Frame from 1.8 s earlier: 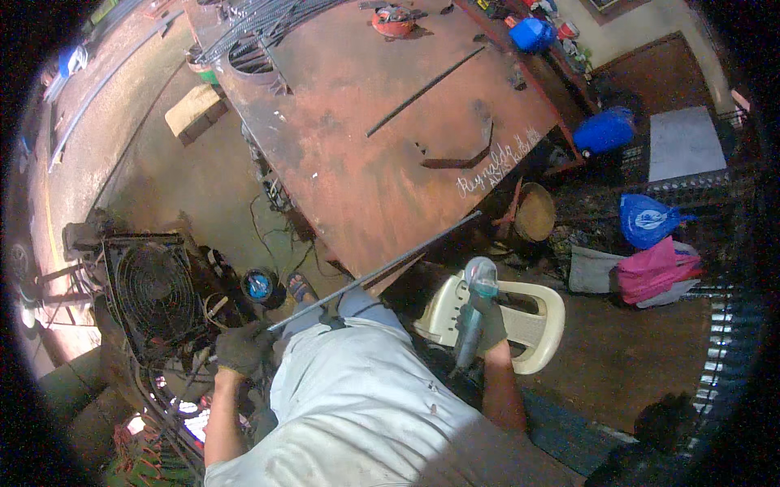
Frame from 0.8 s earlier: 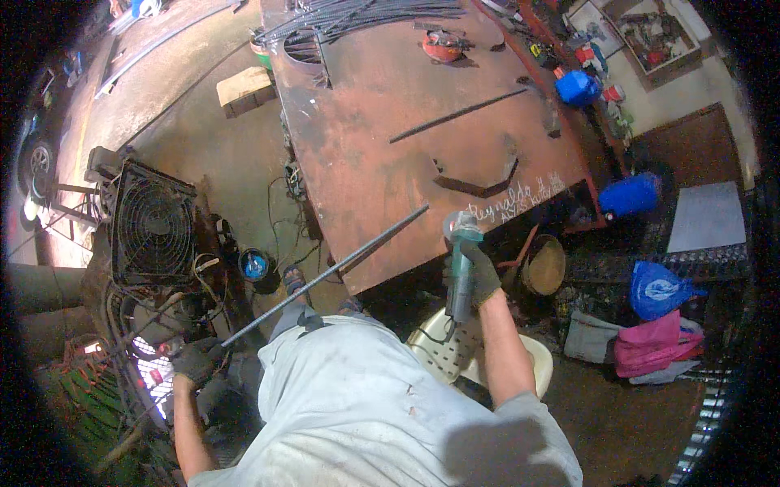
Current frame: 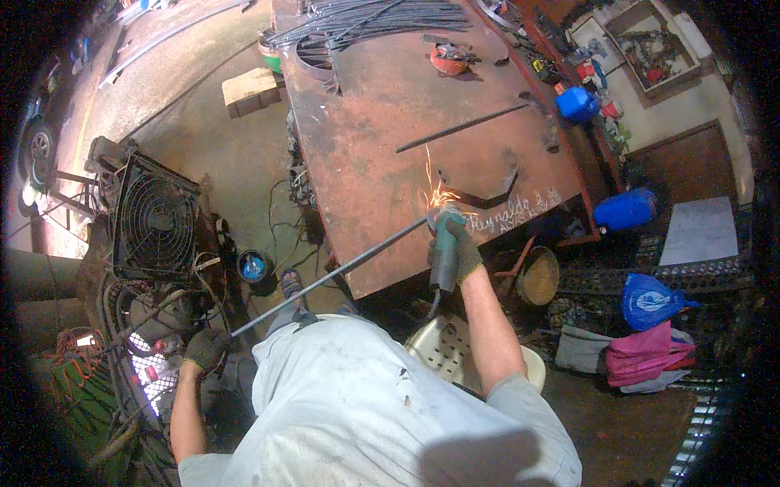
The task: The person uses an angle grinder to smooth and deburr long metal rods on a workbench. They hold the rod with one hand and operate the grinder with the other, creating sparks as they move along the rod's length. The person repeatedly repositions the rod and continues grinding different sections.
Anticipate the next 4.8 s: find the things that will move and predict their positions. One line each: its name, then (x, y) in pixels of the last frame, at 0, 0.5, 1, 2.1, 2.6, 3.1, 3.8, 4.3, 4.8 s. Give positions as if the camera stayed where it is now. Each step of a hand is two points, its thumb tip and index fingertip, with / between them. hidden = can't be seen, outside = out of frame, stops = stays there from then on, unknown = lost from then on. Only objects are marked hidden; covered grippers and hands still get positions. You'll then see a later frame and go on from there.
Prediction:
green angle grinder: (446, 247) (446, 251) (443, 256) stops

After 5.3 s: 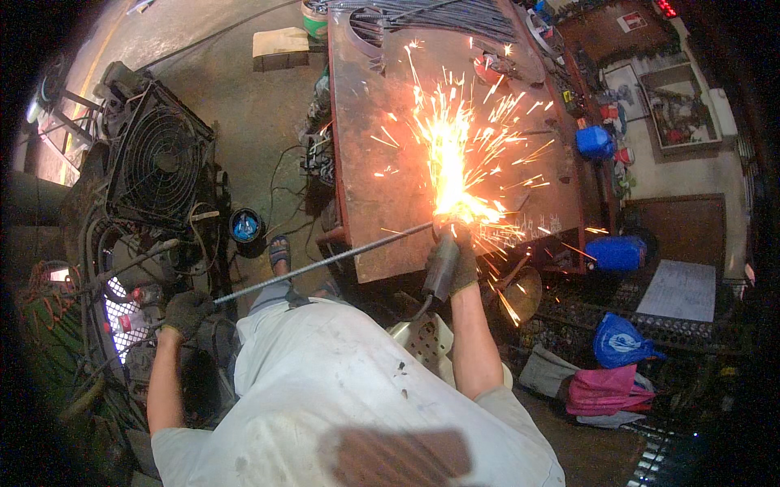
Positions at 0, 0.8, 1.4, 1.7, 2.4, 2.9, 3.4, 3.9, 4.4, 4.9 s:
long steel rebar rod: (319, 264) (317, 266) (320, 263) (322, 261) (322, 261) (344, 222) (348, 191) (316, 238) (309, 282) (316, 304)
green angle grinder: (444, 257) (442, 262) (445, 254) (447, 256) (451, 259) (491, 306) (488, 321) (490, 313) (490, 269) (459, 226)
left hand: (211, 306)/(206, 304) (207, 311)/(203, 309) (210, 304)/(209, 302) (211, 300)/(212, 298) (226, 304)/(223, 299) (228, 288)/(226, 288) (293, 241)/(285, 247) (278, 272)/(268, 272) (282, 313)/(274, 313) (302, 338)/(293, 336)
right hand: (463, 230)/(440, 232) (459, 237)/(440, 237) (461, 232)/(441, 232) (466, 232)/(446, 230) (459, 239)/(446, 241) (497, 301)/(487, 297) (496, 316)/(489, 310) (492, 306)/(487, 296) (483, 259)/(480, 254) (453, 210)/(445, 215)

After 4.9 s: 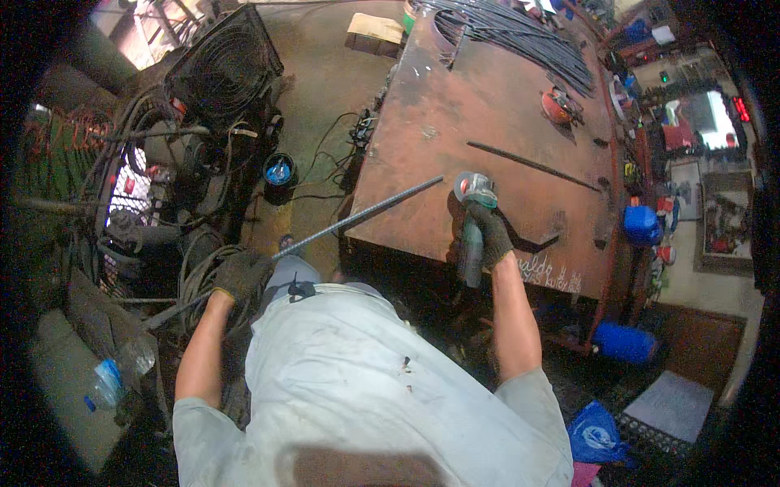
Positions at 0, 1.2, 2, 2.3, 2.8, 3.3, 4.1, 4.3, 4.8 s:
right hand: (472, 207)/(463, 213) (461, 193)/(447, 203) stops

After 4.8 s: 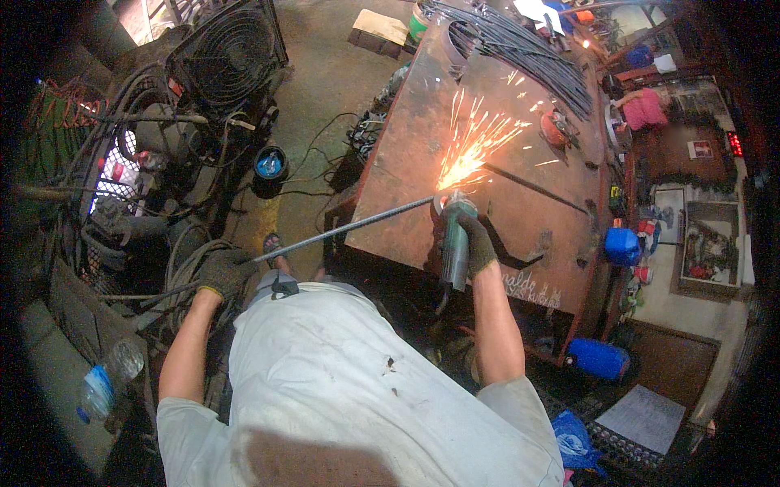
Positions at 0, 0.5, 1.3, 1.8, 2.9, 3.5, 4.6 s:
left hand: (254, 266)/(246, 264) (254, 263)/(246, 261) (254, 267)/(248, 262) (254, 265)/(247, 265) (254, 264)/(249, 262) (254, 266)/(248, 261) (275, 254)/(270, 247)
right hand: (462, 213)/(446, 216) (465, 214)/(447, 215) (467, 211)/(447, 210) (462, 213)/(446, 208) (459, 213)/(445, 212) (462, 216)/(448, 213) (485, 215)/(465, 211)

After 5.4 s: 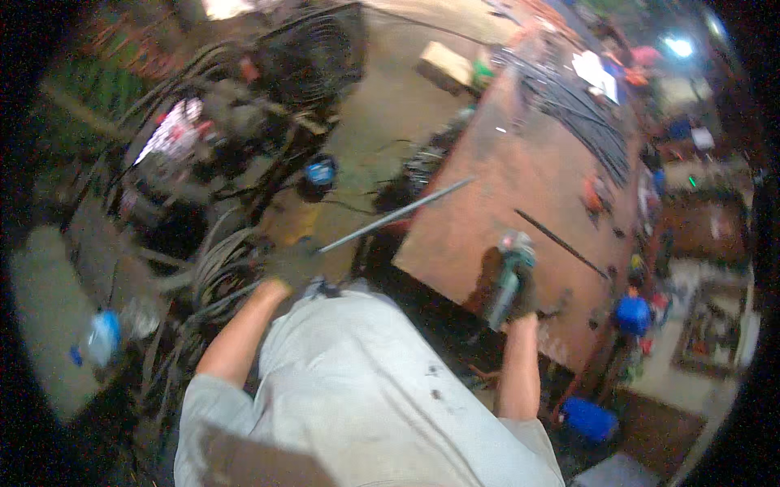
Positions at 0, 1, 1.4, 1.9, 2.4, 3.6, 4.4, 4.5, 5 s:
long steel rebar rod: (335, 243) (349, 288) (345, 288) (343, 289) (343, 292) (343, 294) stops
green angle grinder: (511, 278) (498, 277) stops
left hand: (324, 259)/(319, 249) (311, 319)/(303, 313) (309, 317)/(301, 314) (308, 314)/(299, 308) (307, 320)/(303, 313) (307, 317)/(300, 314) (310, 320)/(304, 318) (311, 320)/(305, 317) (307, 325)/(303, 320)
right hand: (521, 259)/(504, 250) (505, 254)/(490, 253) (498, 251)/(479, 248) stops

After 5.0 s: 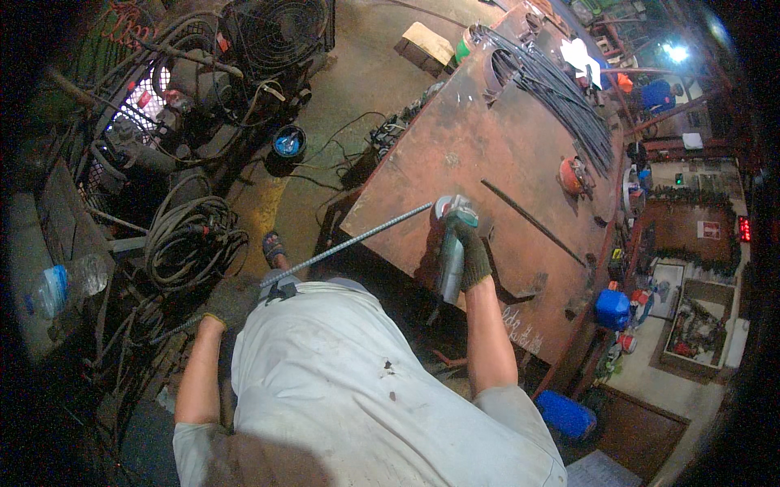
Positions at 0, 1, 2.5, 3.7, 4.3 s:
long steel rebar rod: (295, 268) (296, 271) (295, 272) (289, 115) (360, 177)
green angle grinder: (453, 247) (453, 250) (450, 243) (476, 281) (454, 282)
left hand: (256, 294)/(254, 289) (261, 294)/(258, 292) (261, 292)/(257, 291) (300, 134)/(299, 129) (358, 182)/(364, 174)
right hand: (458, 219)/(445, 217) (462, 225)/(442, 223) (455, 217)/(436, 213) (496, 270)/(478, 259) (484, 266)/(450, 257)

